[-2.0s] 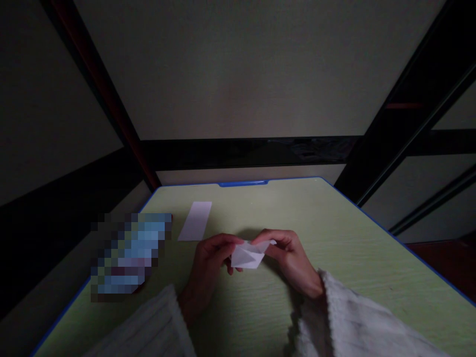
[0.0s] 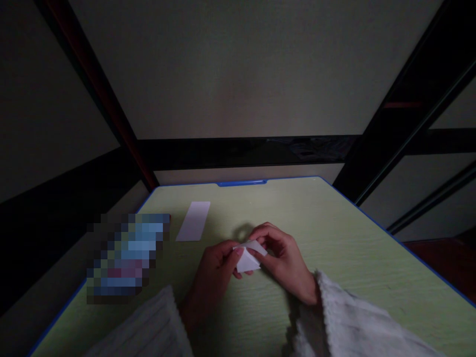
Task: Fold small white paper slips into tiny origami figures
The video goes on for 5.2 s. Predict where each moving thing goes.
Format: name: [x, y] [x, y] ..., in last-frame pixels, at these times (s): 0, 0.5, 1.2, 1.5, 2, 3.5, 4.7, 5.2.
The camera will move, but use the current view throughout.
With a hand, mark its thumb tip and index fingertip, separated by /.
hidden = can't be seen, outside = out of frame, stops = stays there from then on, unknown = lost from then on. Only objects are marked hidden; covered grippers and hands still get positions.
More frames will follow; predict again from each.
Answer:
folded white origami paper: [248, 258] [245, 256] [253, 264] [249, 259] [246, 263] [241, 258] [245, 267] [242, 262]
left hand: [246, 248]/[252, 259] [240, 246]/[249, 251] [249, 250]/[253, 267] [244, 243]/[250, 256] [243, 250]/[249, 258] [240, 247]/[243, 250] [246, 249]/[246, 269] [244, 250]/[243, 264]
right hand: [249, 250]/[249, 242] [255, 248]/[244, 254] [251, 242]/[253, 245] [256, 242]/[254, 245] [249, 246]/[253, 256] [244, 253]/[242, 273] [254, 251]/[260, 275] [247, 250]/[256, 259]

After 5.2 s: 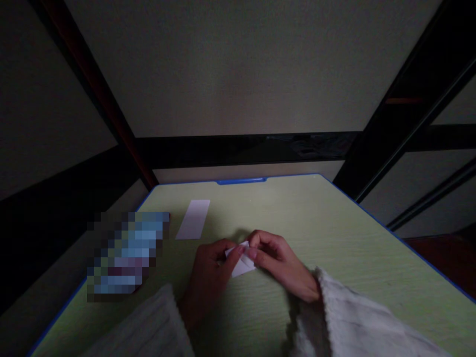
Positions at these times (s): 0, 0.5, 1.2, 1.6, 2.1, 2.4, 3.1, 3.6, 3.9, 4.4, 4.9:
folded white origami paper: [242, 260] [245, 260] [249, 263] [251, 265] [240, 250] [244, 259] [246, 273] [238, 261] [243, 264] [242, 246] [238, 249]
left hand: [243, 248]/[242, 262] [242, 250]/[243, 266] [247, 251]/[246, 267] [253, 256]/[253, 272] [243, 245]/[243, 262] [246, 249]/[244, 262] [246, 250]/[240, 271] [232, 241]/[230, 259] [240, 247]/[238, 264] [243, 244]/[240, 257] [240, 243]/[242, 251]
right hand: [247, 248]/[255, 256] [250, 247]/[258, 255] [248, 242]/[253, 248] [248, 243]/[255, 251] [243, 249]/[251, 253] [242, 251]/[251, 258] [246, 257]/[253, 268] [248, 249]/[253, 261] [241, 257]/[253, 264] [246, 247]/[255, 251] [249, 252]/[248, 261]

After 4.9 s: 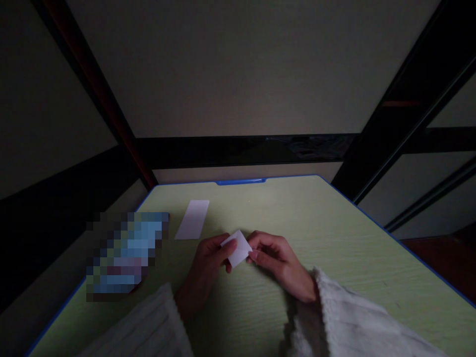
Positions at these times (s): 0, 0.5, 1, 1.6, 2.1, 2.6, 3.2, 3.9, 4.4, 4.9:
folded white origami paper: [237, 249] [239, 253] [244, 254] [243, 257] [240, 259] [243, 267] [242, 255] [246, 268] [245, 260] [245, 258]
left hand: [239, 242]/[241, 250] [241, 246]/[240, 258] [245, 250]/[241, 261] [248, 251]/[244, 262] [246, 253]/[239, 263] [250, 260]/[240, 273] [249, 251]/[250, 256] [251, 270]/[247, 278] [250, 261]/[253, 266] [251, 263]/[253, 267]
right hand: [247, 251]/[246, 261] [247, 252]/[243, 254] [248, 244]/[250, 248] [246, 243]/[251, 250] [245, 248]/[253, 263] [243, 250]/[256, 268] [247, 248]/[248, 247] [242, 261]/[248, 258] [246, 251]/[246, 254] [249, 255]/[248, 254]

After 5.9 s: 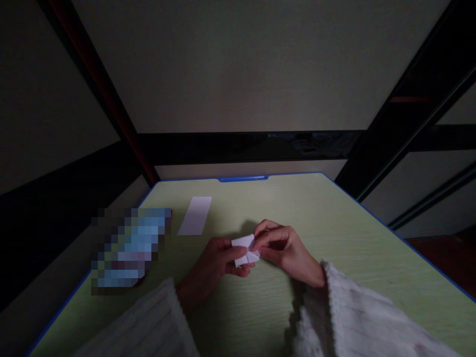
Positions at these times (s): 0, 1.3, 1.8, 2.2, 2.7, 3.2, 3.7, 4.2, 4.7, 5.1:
folded white origami paper: [245, 251] [238, 243] [240, 246] [245, 245] [247, 246] [244, 247] [243, 248] [245, 251] [248, 254] [247, 256]
right hand: [254, 252]/[250, 252] [249, 247]/[250, 244] [251, 243]/[253, 248] [249, 242]/[257, 248] [248, 246]/[262, 256] [249, 246]/[255, 243] [253, 250]/[245, 248] [250, 246]/[250, 250] [250, 242]/[256, 247] [249, 241]/[255, 250]

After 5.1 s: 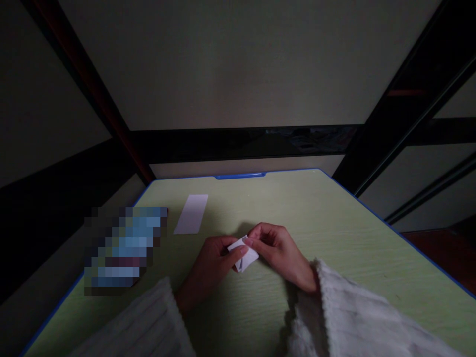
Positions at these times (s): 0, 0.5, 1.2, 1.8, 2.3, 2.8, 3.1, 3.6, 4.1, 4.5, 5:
folded white origami paper: [243, 254] [242, 254] [242, 252] [241, 254] [246, 264] [248, 242] [251, 250] [253, 252] [254, 255] [248, 249] [246, 253]
left hand: [248, 249]/[247, 259] [246, 248]/[245, 258] [246, 247]/[245, 255] [247, 248]/[243, 259] [251, 257]/[245, 267] [248, 247]/[246, 252] [243, 246]/[245, 231] [244, 251]/[252, 243] [247, 252]/[252, 250] [243, 244]/[246, 249] [243, 246]/[240, 247]
right hand: [244, 239]/[251, 247] [244, 236]/[252, 247] [247, 240]/[250, 243] [243, 241]/[252, 251] [243, 245]/[254, 257] [251, 228]/[255, 241] [250, 231]/[255, 245] [250, 231]/[255, 244] [248, 233]/[256, 247] [245, 240]/[251, 249] [242, 245]/[248, 255]

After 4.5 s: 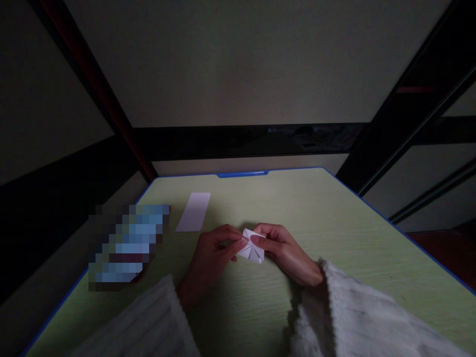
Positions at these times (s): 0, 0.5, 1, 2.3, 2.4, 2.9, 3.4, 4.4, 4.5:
folded white origami paper: [251, 247] [250, 252] [249, 252] [248, 245] [248, 245] [242, 237] [242, 240] stops
left hand: [246, 242]/[249, 247] [247, 244]/[243, 245] [245, 243]/[240, 245] [247, 237]/[247, 251] [250, 239]/[250, 251] [244, 231]/[247, 250] [242, 233]/[233, 254] [249, 240]/[252, 248] [249, 239]/[251, 247]
right hand: [249, 238]/[255, 247] [245, 242]/[251, 253] [244, 248]/[251, 256] [242, 252]/[247, 252] [243, 252]/[248, 252] [246, 246]/[253, 245] [246, 246]/[251, 242] [250, 240]/[256, 232] [249, 241]/[258, 234]

